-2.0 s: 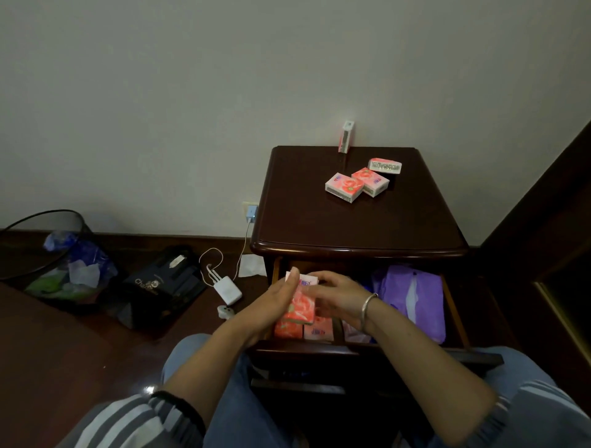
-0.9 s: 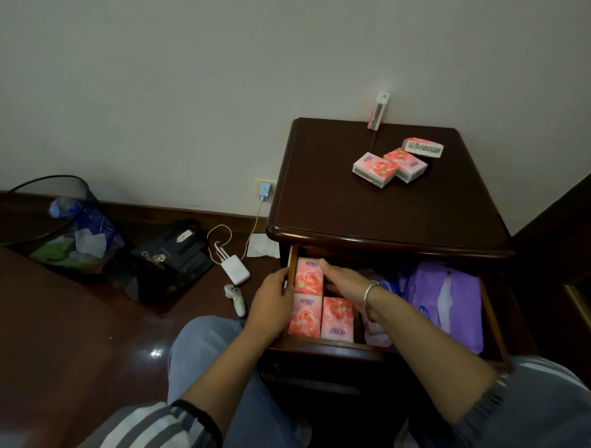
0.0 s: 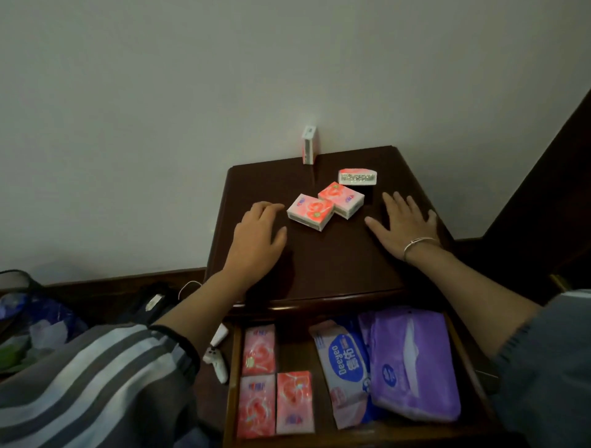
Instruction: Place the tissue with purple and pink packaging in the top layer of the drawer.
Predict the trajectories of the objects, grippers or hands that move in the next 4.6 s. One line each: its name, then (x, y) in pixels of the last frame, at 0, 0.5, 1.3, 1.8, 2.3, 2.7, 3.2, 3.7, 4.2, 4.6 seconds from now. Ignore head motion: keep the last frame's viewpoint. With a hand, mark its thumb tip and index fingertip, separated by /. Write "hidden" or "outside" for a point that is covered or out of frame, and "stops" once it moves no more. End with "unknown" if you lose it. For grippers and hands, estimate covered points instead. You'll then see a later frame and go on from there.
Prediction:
pink pocket tissue pack: (309, 145) (310, 135) (315, 206) (268, 222) (262, 219) (226, 233) (215, 353) (205, 364) (212, 362) (250, 355)
pink pocket tissue pack: (310, 212) (310, 212) (310, 212) (254, 209) (245, 208) (207, 227) (193, 353) (180, 367) hidden hidden
pink pocket tissue pack: (342, 200) (342, 200) (342, 200) (342, 200) (331, 208) (344, 227) (313, 351) (300, 349) hidden hidden
pink pocket tissue pack: (357, 177) (357, 177) (357, 177) (352, 177) (333, 198) (348, 212) (315, 336) (296, 335) (291, 342) (285, 354)
left hand: (284, 225)/(281, 203) (323, 142)/(303, 137) (319, 218)/(310, 198) (280, 223)/(266, 220) (272, 218)/(259, 214) (236, 224)/(224, 223) (224, 348)/(217, 340) (214, 356)/(201, 350) (220, 356)/(209, 346) (260, 352)/(261, 341)
right hand: (367, 216)/(387, 194) (367, 218)/(383, 195) (367, 217)/(384, 198) (350, 176)/(354, 163) (330, 224)/(347, 193) (326, 233)/(349, 207) (291, 356)/(312, 347) (294, 337)/(311, 329) (289, 353)/(294, 333) (295, 362)/(289, 372)

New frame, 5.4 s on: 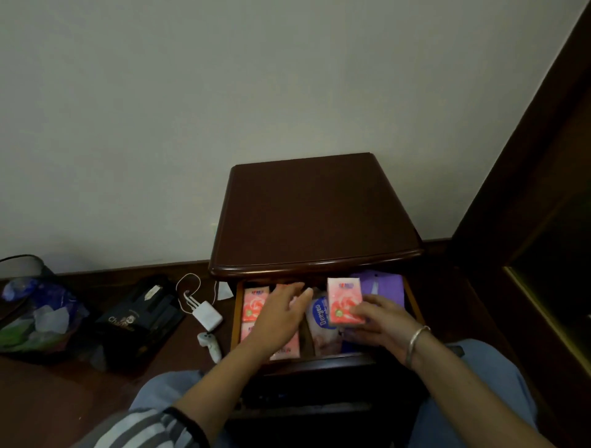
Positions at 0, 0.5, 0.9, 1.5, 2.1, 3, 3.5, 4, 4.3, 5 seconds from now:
pink pocket tissue pack: (345, 301) (347, 293) (369, 293) (336, 309) (300, 313) (273, 316) (320, 324) (330, 320) (321, 315) (302, 318)
blue and white wipes pack: (324, 319) (324, 319) (308, 306) (320, 291) (320, 291) (317, 287) (323, 290) stops
large purple tissue pack: (380, 294) (380, 294) (380, 294) (380, 294) (380, 294) (368, 288) (373, 301) stops
left hand: (311, 292)/(313, 289) (301, 313)/(299, 295) (322, 321)/(312, 309) (287, 306)/(294, 286) (313, 296)/(307, 299) (320, 311)/(306, 302) (337, 327)/(347, 317) (345, 341)/(331, 322) (331, 346)/(328, 302) (305, 332)/(304, 308)
right hand: (347, 310)/(347, 300) (351, 308)/(355, 300) (375, 310)/(374, 301) (336, 315)/(340, 310) (329, 324)/(329, 313) (333, 310)/(331, 279) (369, 331)/(359, 293) (373, 326)/(370, 300) (377, 324)/(372, 301) (378, 321)/(373, 301)

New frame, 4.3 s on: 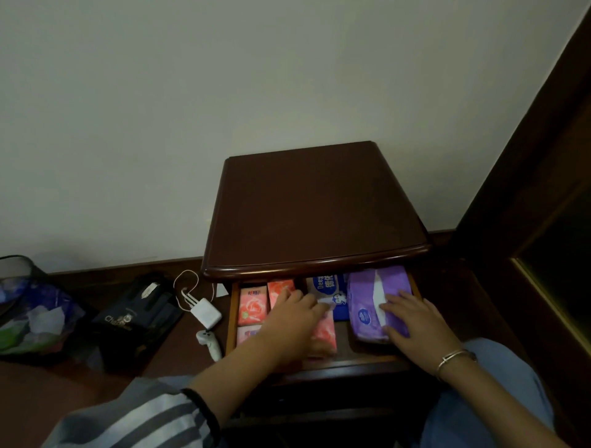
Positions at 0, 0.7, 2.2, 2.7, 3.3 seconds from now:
pink pocket tissue pack: (322, 334) (299, 342) (299, 342) hidden hidden
large purple tissue pack: (380, 302) (380, 305) (372, 289) hidden hidden
dark wooden drawer: (331, 372) (331, 372) (326, 337) (319, 273) (319, 276)
left hand: (333, 350)/(329, 302) (305, 335)/(304, 309) (256, 356)/(251, 280) (244, 287)/(247, 251) (278, 405)/(282, 419)
right hand: (382, 326)/(376, 300) (383, 322)/(378, 301) (411, 358)/(406, 264) (382, 274)/(390, 230) (370, 390)/(361, 403)

